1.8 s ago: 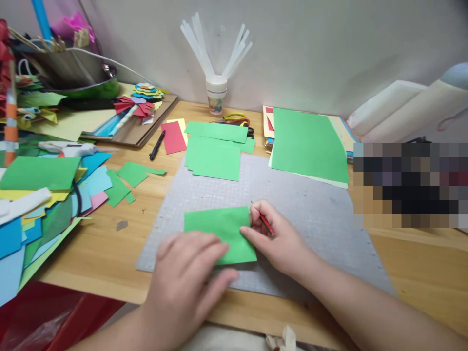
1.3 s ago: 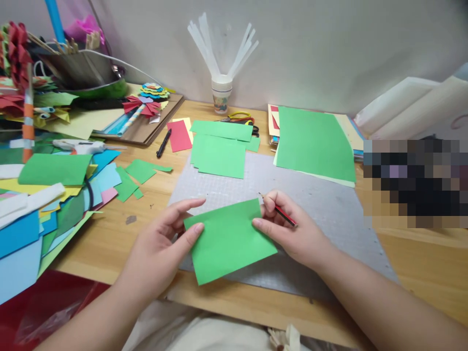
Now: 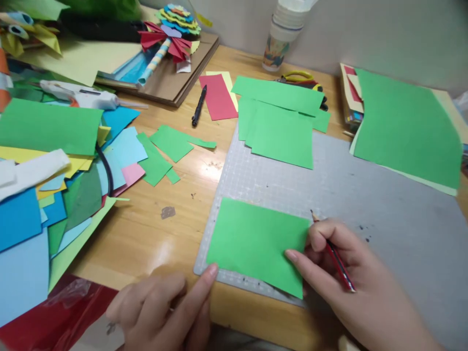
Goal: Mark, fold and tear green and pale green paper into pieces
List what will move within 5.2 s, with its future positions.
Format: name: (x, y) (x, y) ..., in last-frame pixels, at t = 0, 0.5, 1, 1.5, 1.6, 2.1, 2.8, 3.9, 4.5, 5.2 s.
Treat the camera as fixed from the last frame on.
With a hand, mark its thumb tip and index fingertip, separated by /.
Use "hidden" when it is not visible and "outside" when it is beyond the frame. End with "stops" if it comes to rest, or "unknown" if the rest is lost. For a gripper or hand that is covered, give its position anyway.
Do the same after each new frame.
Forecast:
red and black pencil: (336, 257) (335, 260) (334, 259) (333, 259) (333, 259) (330, 256) (325, 257) (327, 245) stops
left hand: (192, 286)/(210, 270) (193, 291)/(212, 270) (191, 292)/(213, 272) (194, 291)/(212, 270) (191, 290)/(210, 268) (195, 292)/(211, 269) (215, 277)/(219, 284) (222, 263)/(237, 256) (219, 265)/(234, 255) (200, 286)/(217, 275)
right hand: (290, 250)/(316, 261) (289, 257)/(314, 267) (287, 256)/(313, 266) (287, 260)/(313, 267) (287, 260)/(313, 267) (286, 255)/(308, 261) (287, 253)/(306, 260) (294, 242)/(307, 244) stops

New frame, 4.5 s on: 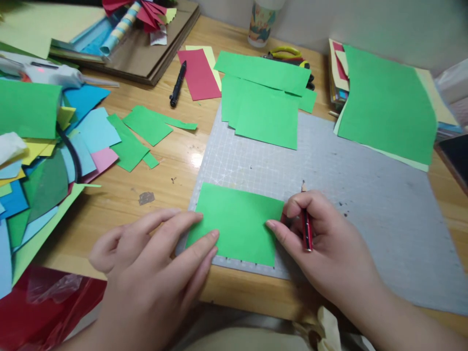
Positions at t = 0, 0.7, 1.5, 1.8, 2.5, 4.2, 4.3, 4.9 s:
left hand: (200, 248)/(215, 237) (181, 269)/(197, 258) (175, 273)/(194, 252) (179, 271)/(192, 251) (181, 266)/(191, 251) (178, 269)/(190, 255) (179, 271)/(191, 256) (180, 269)/(191, 259)

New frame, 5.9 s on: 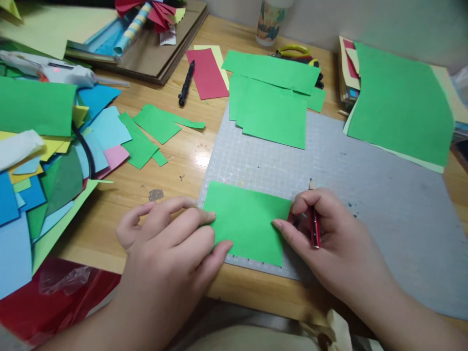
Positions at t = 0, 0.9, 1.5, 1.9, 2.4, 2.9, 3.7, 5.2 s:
red and black pencil: (314, 220) (333, 238) (297, 288) (296, 291) (297, 285) (298, 279) (244, 173) (259, 156)
left hand: (221, 235)/(206, 254) (247, 235)/(231, 244) (243, 231)/(231, 244) (242, 231)/(232, 243) (243, 232)/(233, 244) (242, 233)/(234, 243) (221, 248)/(234, 237) (222, 245)/(235, 237)
right hand: (280, 220)/(293, 219) (316, 229)/(283, 231) (265, 268)/(268, 284) (259, 272)/(265, 285) (263, 269)/(262, 281) (265, 265)/(272, 281) (221, 179)/(220, 180) (233, 158)/(238, 166)

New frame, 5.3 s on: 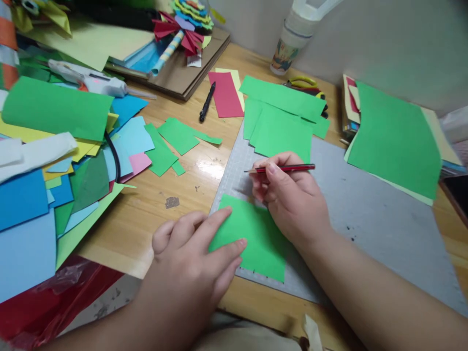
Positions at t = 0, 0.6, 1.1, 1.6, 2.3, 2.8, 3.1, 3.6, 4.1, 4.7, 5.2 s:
small green paper rectangle: (250, 234) (241, 231) (238, 228) (325, 253) (339, 206) (331, 203) (336, 202) (328, 200) (324, 206) (327, 204) (328, 204)
red and black pencil: (282, 169) (396, 187) (397, 194) (395, 200) stops
left hand: (235, 253)/(245, 250) (232, 207)/(227, 190) (231, 204)/(225, 193) (322, 229)/(301, 221) (325, 219)/(316, 223) (317, 212)/(304, 214) (312, 208)/(303, 209) (297, 193)/(299, 195) (304, 194)/(300, 194) (312, 224)/(301, 220) (312, 214)/(299, 210)
right hand: (266, 164)/(269, 174) (387, 195)/(388, 173) (397, 197)/(412, 170) (398, 245)/(383, 207) (358, 232)/(359, 239) (352, 221)/(350, 224) (344, 251)/(324, 233) (322, 254)/(304, 219) (335, 237)/(326, 209) (343, 227)/(342, 234) (349, 223)/(342, 215)

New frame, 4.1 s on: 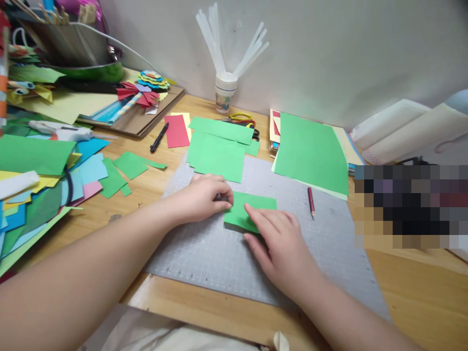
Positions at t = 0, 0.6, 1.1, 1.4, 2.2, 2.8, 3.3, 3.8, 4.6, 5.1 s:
small green paper rectangle: (243, 212) (248, 210) (248, 210) (249, 206) (247, 204) (244, 202) (244, 202) (243, 207) (237, 199) (237, 199)
left hand: (230, 204)/(229, 205) (235, 228)/(227, 226) (236, 219)/(227, 218) (232, 215)/(227, 217) (227, 209)/(228, 211) (229, 209)/(228, 210) (229, 211)/(229, 212) (229, 220)/(230, 218) (227, 212)/(230, 209) (230, 216)/(231, 207)
right hand: (248, 236)/(241, 213) (261, 228)/(262, 234) (264, 223)/(259, 217) (245, 249)/(228, 236) (243, 246)/(226, 229) (247, 229)/(232, 223) (243, 229)/(231, 225) (245, 223)/(247, 225) (236, 217)/(238, 223) (236, 216)/(240, 224)

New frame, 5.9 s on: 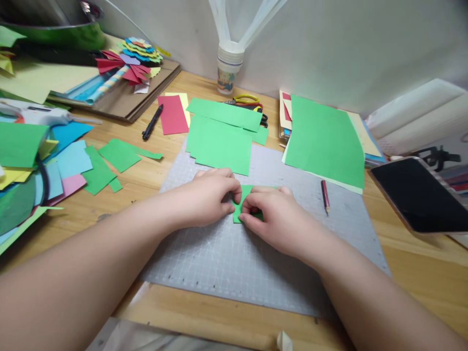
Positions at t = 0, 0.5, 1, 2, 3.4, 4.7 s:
small green paper rectangle: (244, 196) (243, 195) (246, 208) (258, 203) (261, 201) (284, 226)
left hand: (231, 207)/(237, 204) (231, 207)/(237, 204) (237, 212)/(237, 203) (234, 211)/(236, 202) (254, 225)/(252, 208) (273, 231)/(278, 243)
right hand: (244, 213)/(248, 222) (246, 213)/(248, 222) (245, 213)/(242, 212) (257, 248)/(248, 224) (277, 220)/(281, 221) (303, 233)/(301, 240)

